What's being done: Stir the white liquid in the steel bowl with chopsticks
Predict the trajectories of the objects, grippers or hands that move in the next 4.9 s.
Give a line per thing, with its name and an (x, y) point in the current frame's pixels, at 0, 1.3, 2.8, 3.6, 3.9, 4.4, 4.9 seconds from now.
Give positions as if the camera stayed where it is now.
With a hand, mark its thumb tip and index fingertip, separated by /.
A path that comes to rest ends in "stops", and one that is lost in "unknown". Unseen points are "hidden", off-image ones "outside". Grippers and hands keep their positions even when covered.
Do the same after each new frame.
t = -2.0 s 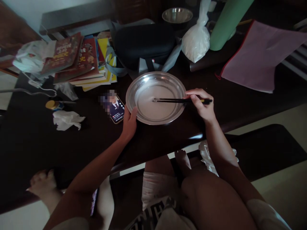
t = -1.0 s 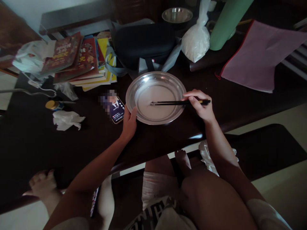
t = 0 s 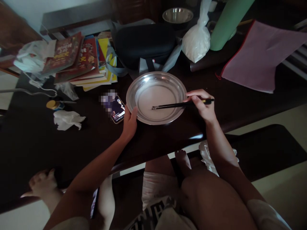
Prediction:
pair of black chopsticks: (183, 104) (186, 101) (187, 102) (185, 104) (187, 102) (182, 102) (186, 98)
right hand: (193, 97)/(186, 95) (195, 95)/(188, 93) (196, 94)/(190, 92) (194, 96)/(187, 94) (196, 94)/(189, 92) (191, 97)/(185, 95) (197, 91)/(190, 89)

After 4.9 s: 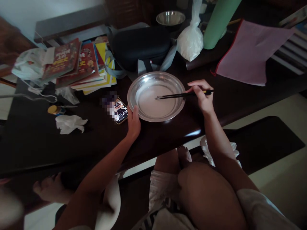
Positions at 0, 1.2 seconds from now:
pair of black chopsticks: (185, 95) (175, 92)
right hand: (194, 87)/(188, 86) (183, 82)/(176, 84)

